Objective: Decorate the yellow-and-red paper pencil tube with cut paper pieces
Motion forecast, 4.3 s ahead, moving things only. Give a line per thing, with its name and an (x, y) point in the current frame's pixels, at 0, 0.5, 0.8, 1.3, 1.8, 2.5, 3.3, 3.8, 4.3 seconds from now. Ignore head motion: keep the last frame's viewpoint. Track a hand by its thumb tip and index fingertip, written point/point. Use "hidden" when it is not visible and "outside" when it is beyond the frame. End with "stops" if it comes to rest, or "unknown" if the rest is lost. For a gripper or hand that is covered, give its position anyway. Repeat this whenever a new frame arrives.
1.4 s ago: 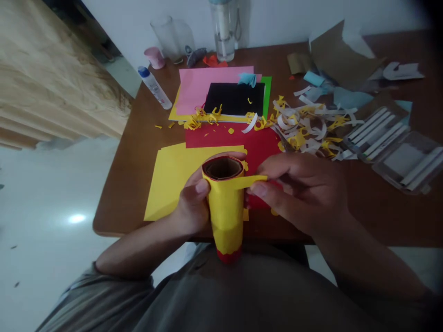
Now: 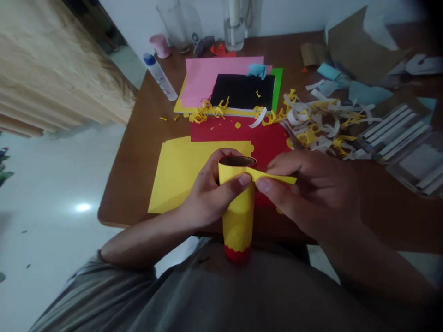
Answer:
left hand: (245, 176)/(241, 160) (231, 164)/(240, 153) (236, 162)/(241, 153) (228, 162)/(237, 150) (223, 169)/(241, 156) (247, 191)/(252, 155) (241, 179)/(249, 153) (241, 175)/(246, 155) (239, 178)/(244, 158)
right hand: (258, 182)/(267, 191) (267, 173)/(280, 185) (266, 180)/(275, 188) (263, 166)/(274, 178) (257, 170)/(272, 188) (249, 176)/(266, 182) (259, 183)/(268, 195) (259, 178)/(268, 193) (249, 172)/(263, 188)

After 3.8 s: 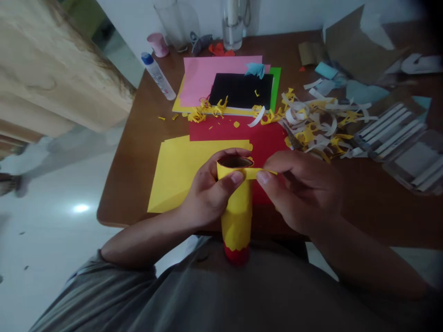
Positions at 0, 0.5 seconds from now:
right hand: (257, 176)/(266, 191) (248, 171)/(261, 186)

